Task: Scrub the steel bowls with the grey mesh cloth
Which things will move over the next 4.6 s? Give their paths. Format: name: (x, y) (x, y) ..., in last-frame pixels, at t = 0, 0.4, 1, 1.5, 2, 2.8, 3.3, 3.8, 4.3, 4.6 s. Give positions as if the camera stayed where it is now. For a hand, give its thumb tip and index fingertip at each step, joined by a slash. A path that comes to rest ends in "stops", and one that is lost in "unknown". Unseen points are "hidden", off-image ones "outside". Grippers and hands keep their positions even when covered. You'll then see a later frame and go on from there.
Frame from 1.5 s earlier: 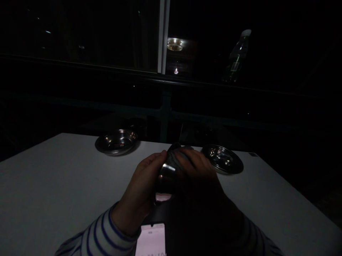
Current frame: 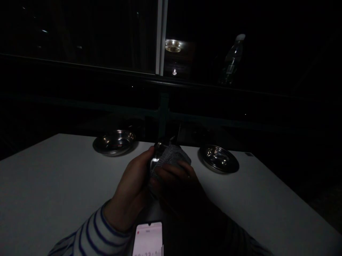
steel bowl: (162, 169) (165, 171) (163, 169) (164, 171) (164, 171) (167, 174) (168, 179) (164, 173) (164, 172) (162, 172)
grey mesh cloth: (172, 157) (175, 155) (172, 158) (173, 158) (175, 158) (178, 156) (180, 161) (175, 155) (175, 155) (172, 158)
left hand: (161, 149)/(167, 149) (164, 152)/(167, 155) (162, 150)/(167, 152) (164, 152)/(169, 156) (163, 151)/(168, 160) (163, 152)/(170, 164) (166, 155)/(173, 164) (164, 153)/(168, 153) (162, 152)/(167, 153) (159, 151)/(166, 152)
right hand: (159, 195)/(151, 182) (170, 183)/(166, 166) (164, 191)/(159, 175) (165, 189)/(160, 173) (164, 191)/(158, 175) (166, 186)/(161, 169) (168, 180)/(169, 158) (165, 190)/(160, 173) (167, 187)/(162, 170) (162, 192)/(158, 174)

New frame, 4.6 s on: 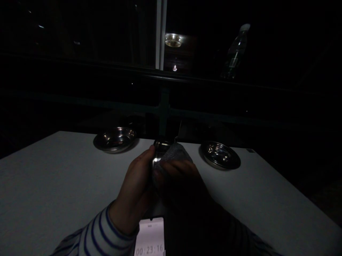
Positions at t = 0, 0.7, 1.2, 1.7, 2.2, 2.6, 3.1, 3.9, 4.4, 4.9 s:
steel bowl: (163, 168) (167, 168) (166, 166) (169, 167) (170, 171) (172, 172) (173, 167) (167, 164) (168, 165) (168, 167)
grey mesh cloth: (174, 154) (177, 152) (177, 152) (181, 154) (184, 153) (184, 155) (184, 154) (179, 152) (179, 152) (177, 155)
left hand: (160, 147)/(167, 148) (168, 148)/(175, 151) (163, 146)/(170, 154) (165, 146)/(171, 165) (167, 147)/(170, 167) (170, 148)/(174, 163) (169, 149)/(174, 152) (164, 149)/(166, 150) stops
right hand: (164, 188)/(159, 170) (169, 183)/(163, 166) (168, 184)/(162, 169) (167, 185)/(163, 169) (166, 185)/(161, 169) (175, 173)/(174, 155) (179, 167)/(176, 152) (170, 183)/(164, 169) (171, 181)/(166, 164) (172, 175)/(171, 158)

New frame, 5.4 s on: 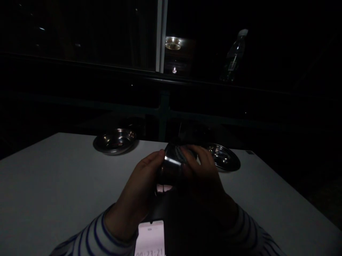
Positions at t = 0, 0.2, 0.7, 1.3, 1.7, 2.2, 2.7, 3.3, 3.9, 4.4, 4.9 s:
grey mesh cloth: (186, 154) (178, 156) (183, 156) (189, 157) (183, 154) (177, 156) (181, 155) (184, 156) (186, 155) (183, 161) (189, 150)
left hand: (168, 151)/(173, 154) (166, 150)/(170, 157) (166, 147)/(174, 160) (166, 147)/(173, 167) (164, 148)/(166, 165) (169, 150)/(168, 159) (166, 148)/(168, 160) (177, 156)/(182, 156) (170, 149)/(171, 166) (172, 152)/(172, 167) (173, 151)/(178, 161)
right hand: (181, 167)/(178, 152) (170, 185)/(165, 168) (171, 185)/(166, 166) (180, 170)/(178, 154) (168, 190)/(162, 172) (166, 194)/(161, 175) (170, 192)/(164, 173) (185, 169)/(179, 156) (171, 186)/(167, 168) (177, 175)/(173, 161) (194, 160)/(187, 146)

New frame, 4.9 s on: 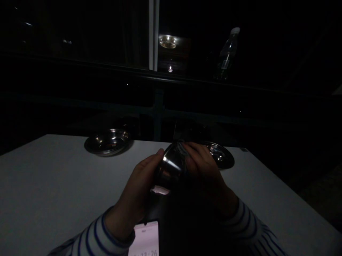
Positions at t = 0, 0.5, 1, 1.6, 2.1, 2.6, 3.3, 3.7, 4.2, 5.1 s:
steel bowl: (170, 169) (169, 168) (167, 170) (163, 166) (164, 167) (165, 168) (169, 177) (170, 172) (163, 169) (169, 174)
grey mesh cloth: (183, 149) (179, 154) (178, 156) (176, 155) (177, 155) (177, 154) (179, 160) (181, 156) (174, 157) (183, 155)
left hand: (166, 151)/(172, 161) (168, 156)/(173, 159) (163, 149)/(166, 160) (159, 148)/(163, 158) (163, 149)/(166, 161) (161, 150)/(164, 162) (165, 152)/(166, 168) (171, 155)/(172, 166) (159, 151)/(162, 162) (161, 152)/(166, 168)
right hand: (188, 159)/(181, 145) (176, 171)/(171, 154) (176, 169)/(172, 153) (164, 188)/(158, 171) (164, 189)/(158, 172) (165, 185)/(160, 166) (172, 171)/(169, 158) (184, 159)/(178, 148) (160, 191)/(154, 176) (184, 159)/(179, 149)

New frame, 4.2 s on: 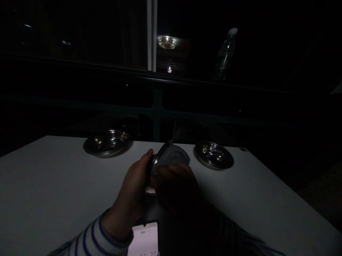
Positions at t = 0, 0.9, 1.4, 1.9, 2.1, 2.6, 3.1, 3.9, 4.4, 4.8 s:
steel bowl: (162, 169) (167, 174) (165, 175) (170, 170) (166, 171) (165, 173) (166, 177) (168, 171) stops
grey mesh cloth: (173, 157) (182, 155) (179, 156) (182, 153) (178, 158) (180, 153) (179, 156) (188, 155) (178, 154) (184, 153)
left hand: (157, 152)/(161, 163) (160, 153)/(165, 169) (159, 151)/(162, 168) (168, 157)/(171, 164) (165, 155)/(166, 163) (159, 152)/(162, 165) (159, 151)/(167, 167) (154, 150)/(157, 167) (158, 154)/(160, 164) (159, 156)/(162, 164)
right hand: (159, 191)/(153, 177) (183, 159)/(178, 149) (173, 171)/(169, 155) (188, 156)/(180, 145) (177, 168)/(172, 157) (180, 163)/(176, 154) (174, 169)/(171, 159) (191, 153)/(185, 146) (172, 177)/(168, 165) (186, 158)/(180, 152)

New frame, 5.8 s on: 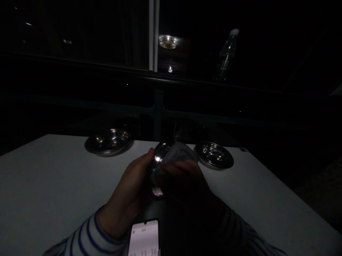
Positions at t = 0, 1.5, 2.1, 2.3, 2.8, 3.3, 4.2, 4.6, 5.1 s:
steel bowl: (164, 171) (174, 170) (171, 169) (168, 170) (168, 171) (167, 171) (169, 170) (165, 171) (166, 166)
grey mesh cloth: (176, 154) (185, 155) (188, 154) (182, 155) (181, 158) (179, 152) (188, 153) (177, 151) (178, 151)
left hand: (159, 152)/(165, 154) (172, 157)/(177, 170) (166, 153)/(169, 166) (165, 153)/(168, 164) (167, 154)/(167, 165) (164, 151)/(168, 163) (163, 151)/(170, 157) (159, 150)/(169, 153) (164, 152)/(170, 157)
right hand: (164, 189)/(158, 179) (190, 155)/(183, 149) (190, 153)/(184, 147) (184, 159)/(178, 152) (177, 171)/(173, 162) (173, 178)/(169, 168) (193, 151)/(185, 144) (174, 177)/(167, 165) (167, 182)/(161, 170)

